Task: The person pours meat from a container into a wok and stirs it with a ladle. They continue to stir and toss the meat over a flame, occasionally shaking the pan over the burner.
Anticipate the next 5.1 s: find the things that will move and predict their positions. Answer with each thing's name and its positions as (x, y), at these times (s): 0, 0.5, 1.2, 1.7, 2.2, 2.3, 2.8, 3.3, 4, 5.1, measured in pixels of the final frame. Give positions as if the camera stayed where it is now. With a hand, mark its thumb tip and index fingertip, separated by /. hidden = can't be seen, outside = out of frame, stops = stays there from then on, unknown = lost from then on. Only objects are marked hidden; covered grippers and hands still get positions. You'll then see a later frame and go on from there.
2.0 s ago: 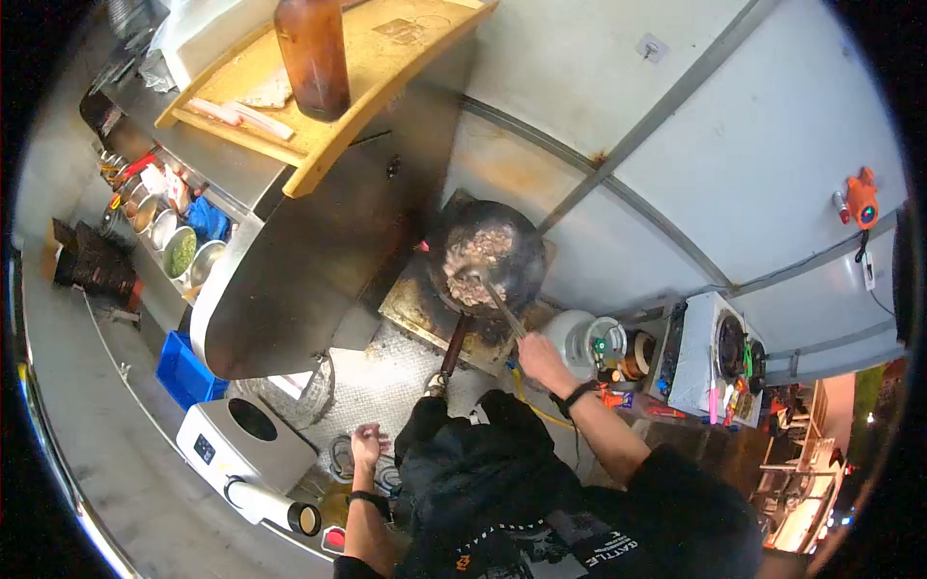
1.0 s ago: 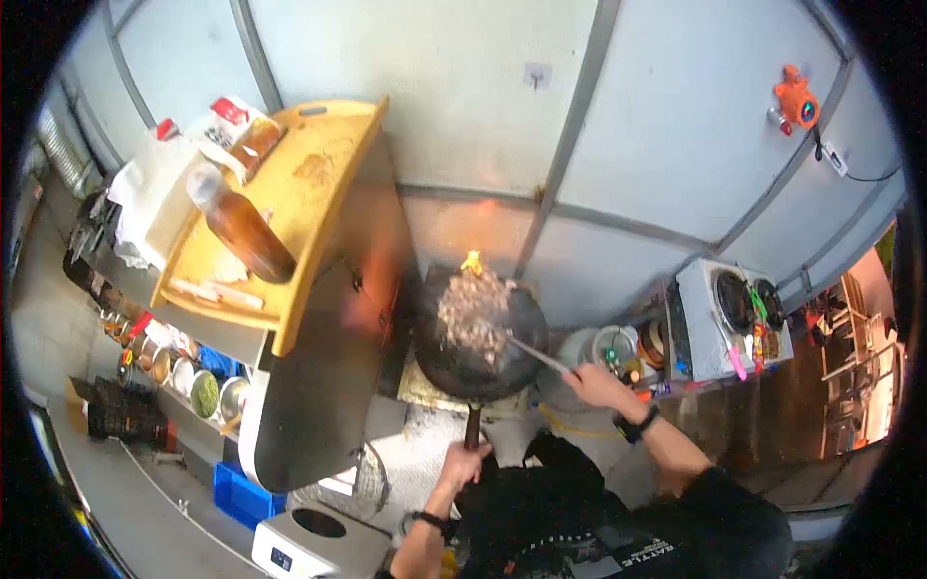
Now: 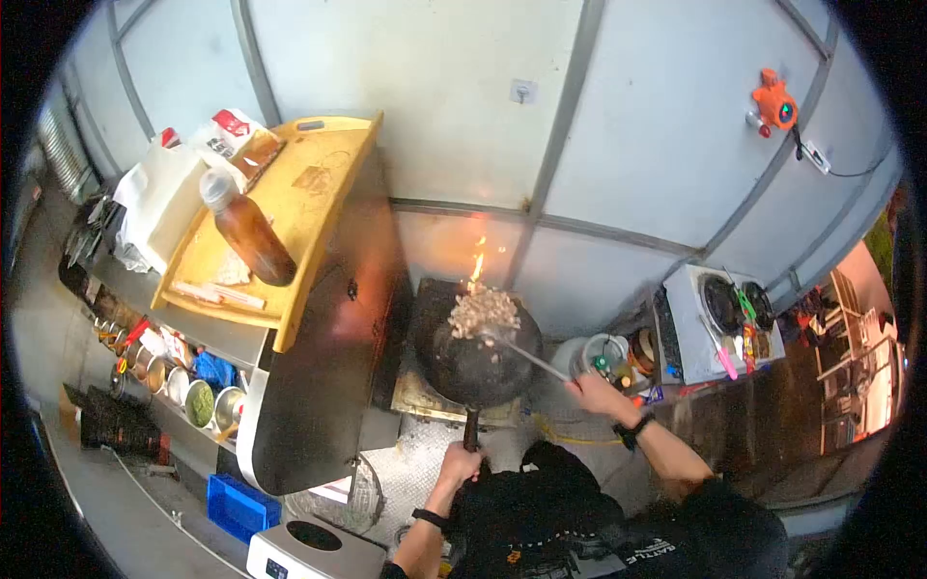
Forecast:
black wok with long handle: (478, 347) (473, 353) (465, 334) stops
long metal ladle: (526, 355) (517, 365) (502, 355) (495, 322) (485, 376) (491, 364) (496, 332) (488, 373) (490, 361) (490, 369)
left hand: (486, 443)/(479, 458) (482, 452)/(475, 468) (455, 413)/(457, 427) (381, 527)/(384, 529) (424, 543)/(428, 541) (429, 547)/(430, 541) (427, 545)/(430, 546) (436, 543)/(438, 540) stops
right hand: (566, 382)/(576, 387) (558, 394)/(569, 398) (525, 375)/(540, 384) (517, 352)/(527, 366) (522, 398)/(535, 402) (519, 387)/(532, 393) (512, 362)/(523, 375) (523, 396)/(535, 401) (510, 377)/(522, 394) (514, 388)/(528, 397)

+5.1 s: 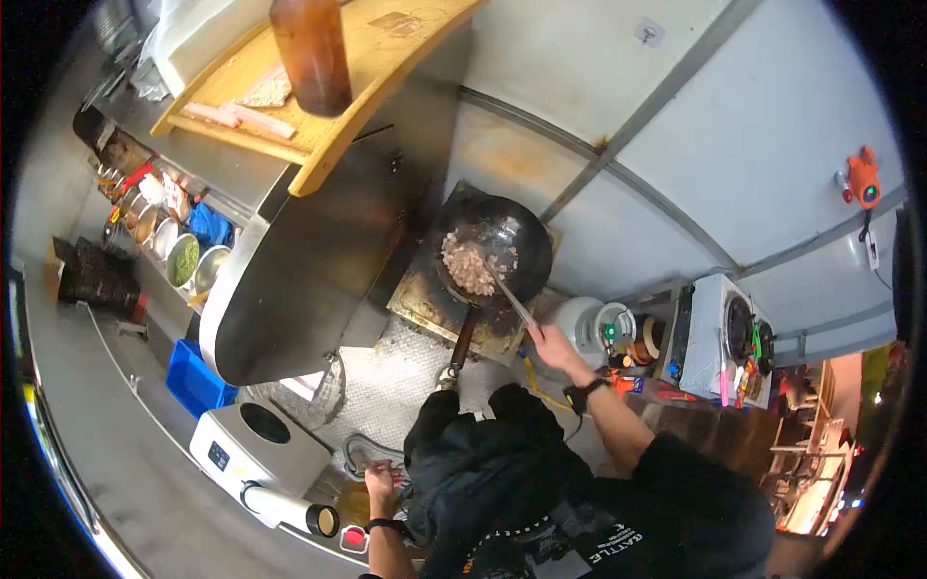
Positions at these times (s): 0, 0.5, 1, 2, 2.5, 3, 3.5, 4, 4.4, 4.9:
black wok with long handle: (494, 252) (494, 252) (500, 249) (513, 263) (510, 258) (502, 257) (497, 252) stops
long metal ladle: (511, 298) (520, 302) (521, 295) (565, 301) (557, 302) (551, 301) (555, 303) (534, 285) (518, 285) (531, 276)
left hand: (388, 462)/(390, 462) (390, 409)/(392, 409) (491, 344)/(480, 351) (494, 374)/(479, 388) (496, 358)/(482, 367) (486, 363)/(481, 370) (466, 328)/(463, 341) (366, 402)/(368, 405) (371, 439)/(374, 434) (375, 436)/(377, 435)
right hand: (531, 326)/(540, 341) (537, 345)/(545, 354) (542, 335)/(546, 343) (598, 343)/(606, 356) (584, 343)/(593, 355) (579, 342)/(585, 354) (579, 332)/(592, 339) (543, 318)/(547, 334) (529, 310)/(537, 329) (539, 315)/(544, 330)

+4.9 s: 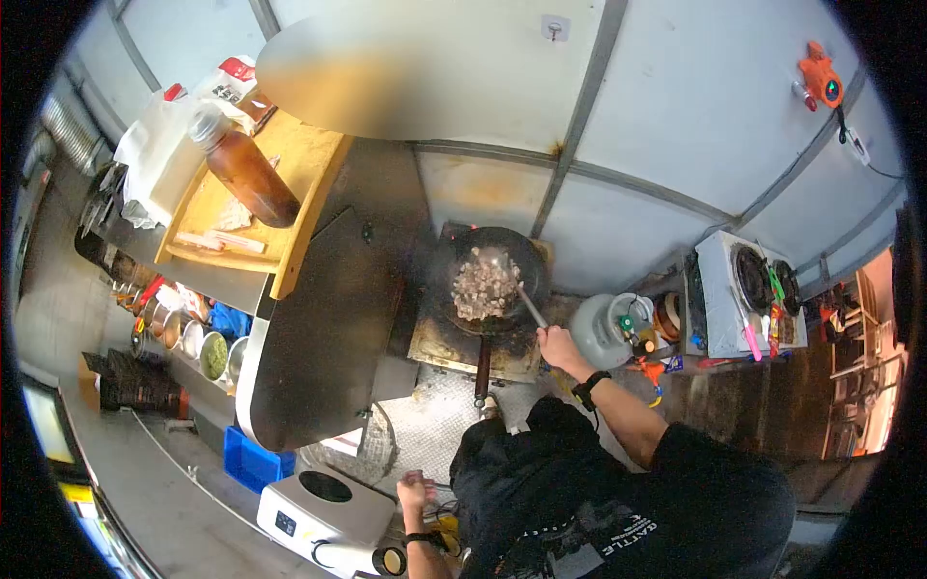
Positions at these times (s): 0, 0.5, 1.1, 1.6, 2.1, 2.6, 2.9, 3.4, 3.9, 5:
long metal ladle: (523, 297) (517, 298) (514, 301) (510, 301) (516, 298) (524, 314) (531, 327) (523, 312) (532, 326) (492, 293)
left hand: (420, 475)/(422, 474) (434, 481)/(434, 480) (436, 483)/(438, 483) (437, 484)/(438, 486) (426, 463)/(428, 464) (497, 365)/(495, 372) (506, 369)/(504, 375) (486, 368)/(481, 374) (491, 373)/(486, 381) (451, 383)/(451, 386)
right hand: (539, 331)/(549, 342) (530, 319)/(541, 336) (539, 335)/(551, 354) (530, 329)/(543, 339) (541, 324)/(553, 334) (558, 343)/(575, 349) (568, 348)/(584, 352) (572, 337)/(586, 342) (577, 353)/(591, 358) (506, 334)/(522, 346)

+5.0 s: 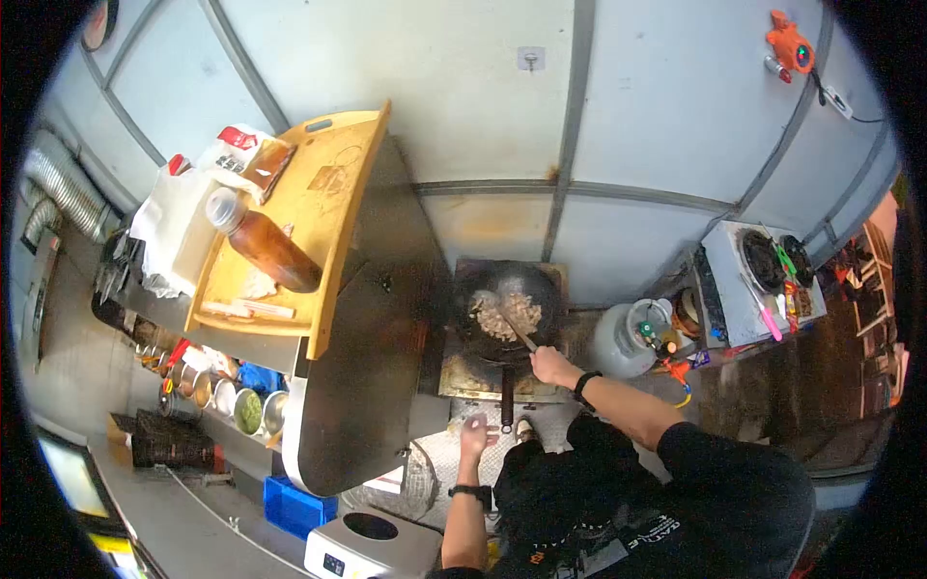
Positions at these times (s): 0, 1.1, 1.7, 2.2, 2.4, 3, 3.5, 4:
long metal ladle: (511, 323) (552, 307) (554, 326) (552, 313) (541, 339) (546, 352) (555, 336) (562, 318)
left hand: (484, 413)/(484, 416) (456, 479)/(460, 478) (466, 474)/(468, 474) (469, 482)/(472, 481) (466, 478)/(469, 476) (523, 396)/(522, 403) (523, 403)/(515, 414) (534, 407)/(522, 418)
right hand: (530, 360)/(547, 369) (560, 337)/(567, 356) (574, 368)/(582, 378) (557, 352)/(563, 365) (561, 367)/(568, 380) (571, 388)/(574, 387) (586, 376)/(591, 376) (594, 352)/(605, 358)

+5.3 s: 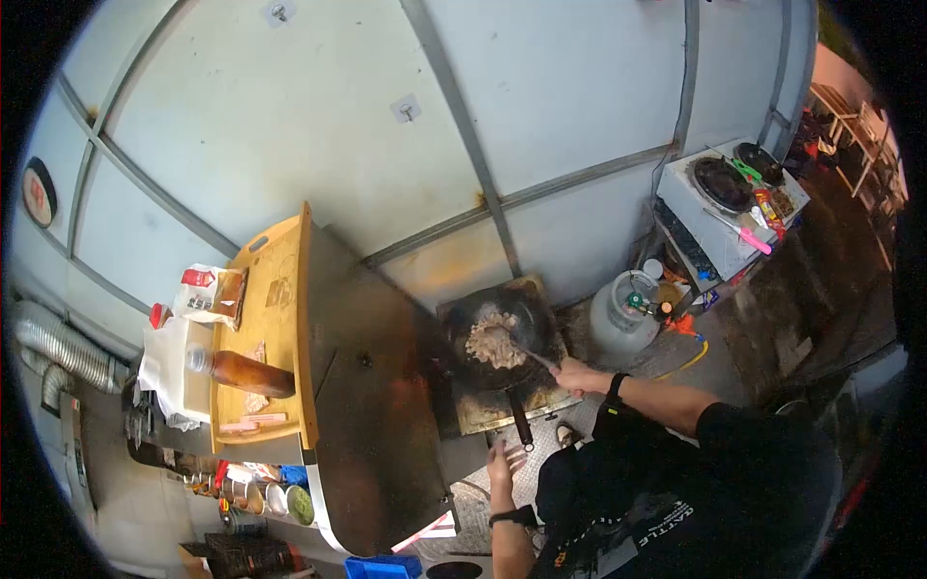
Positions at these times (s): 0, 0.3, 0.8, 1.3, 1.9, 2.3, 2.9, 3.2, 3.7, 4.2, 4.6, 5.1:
black wok with long handle: (497, 337) (497, 337) (497, 337) (497, 337) (497, 337) (497, 337) (497, 337) (497, 337) (498, 334) (500, 356) (496, 332) (494, 331)
long metal ladle: (527, 352) (521, 352) (536, 343) (522, 343) (535, 343) (535, 330) (514, 363) (523, 378) (528, 351) (542, 352) (531, 342) (531, 335)
left hand: (497, 441)/(510, 443) (484, 492)/(494, 490) (480, 514)/(483, 511) (500, 511)/(501, 505) (507, 509)/(507, 504) (510, 514)/(512, 508) (509, 513)/(512, 507) (509, 498)/(510, 495) (529, 407)/(529, 415) (540, 444)/(535, 454) (531, 418)/(523, 429) (527, 414)/(522, 425)
right hand: (554, 370)/(566, 387) (538, 366)/(554, 377) (563, 372)/(573, 377) (539, 370)/(551, 381) (561, 377)/(572, 389) (551, 362)/(560, 373) (541, 383)/(553, 389) (565, 400)/(571, 396) (560, 379)/(563, 375) (585, 373)/(596, 368) (572, 363)/(584, 360) (568, 352)/(584, 350)

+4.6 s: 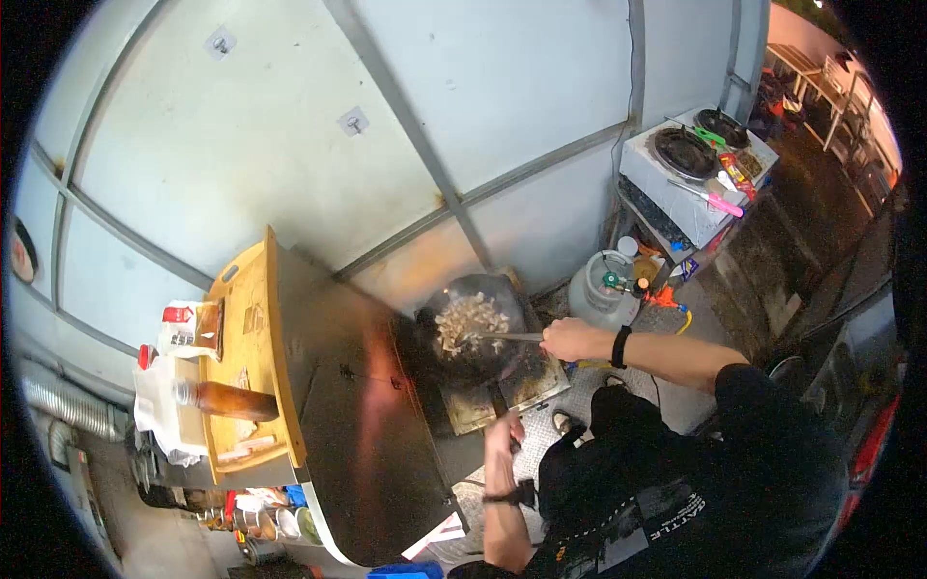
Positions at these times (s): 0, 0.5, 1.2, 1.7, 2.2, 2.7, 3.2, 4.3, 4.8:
black wok with long handle: (471, 330) (468, 329) (473, 349) (471, 336) stops
long metal ladle: (505, 336) (504, 329) (506, 341) (509, 330) (496, 346) (506, 342) (493, 317) (497, 323) (514, 363)
left hand: (516, 411)/(510, 423) (513, 407)/(509, 419) (528, 436)/(523, 444) (508, 402)/(521, 409) (493, 497)/(502, 495) (501, 502)/(506, 498) (514, 507)/(516, 504) (523, 512)/(529, 508) (520, 506)/(524, 503)
right hand: (548, 352)/(562, 346) (543, 341)/(560, 337) (557, 354)/(571, 351) (530, 358)/(545, 369) (520, 360)/(538, 370) (532, 361)/(547, 368) (516, 347)/(528, 360) (519, 351)/(536, 362) (561, 378)/(573, 376)

